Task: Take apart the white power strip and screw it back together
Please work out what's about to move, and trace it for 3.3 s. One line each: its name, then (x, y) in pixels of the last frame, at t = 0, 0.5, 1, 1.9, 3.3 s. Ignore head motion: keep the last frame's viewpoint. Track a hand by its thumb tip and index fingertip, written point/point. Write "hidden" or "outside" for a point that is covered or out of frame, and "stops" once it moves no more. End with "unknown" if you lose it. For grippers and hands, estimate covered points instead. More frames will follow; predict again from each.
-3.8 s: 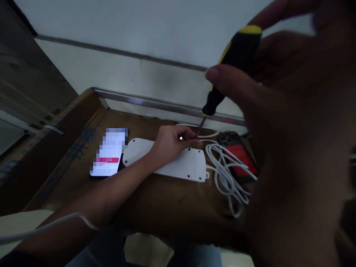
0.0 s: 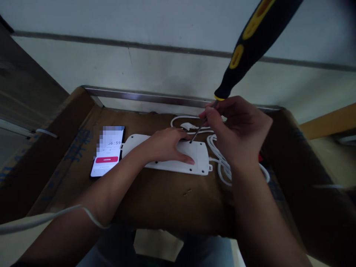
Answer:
black and yellow screwdriver: (239, 64) (238, 65) (246, 71) (252, 71) (252, 74)
right hand: (208, 111)/(211, 113) (205, 113)/(211, 113) (210, 114)/(206, 114) (214, 113)/(208, 111) (210, 119)/(216, 94)

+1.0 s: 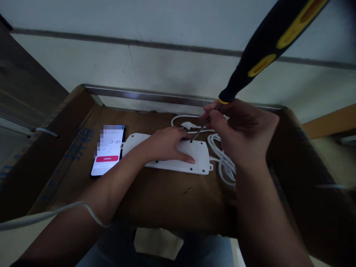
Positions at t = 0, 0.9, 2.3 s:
black and yellow screwdriver: (248, 69) (254, 69) (255, 72)
right hand: (211, 113)/(207, 113) (215, 112)/(209, 110) (211, 118)/(218, 93)

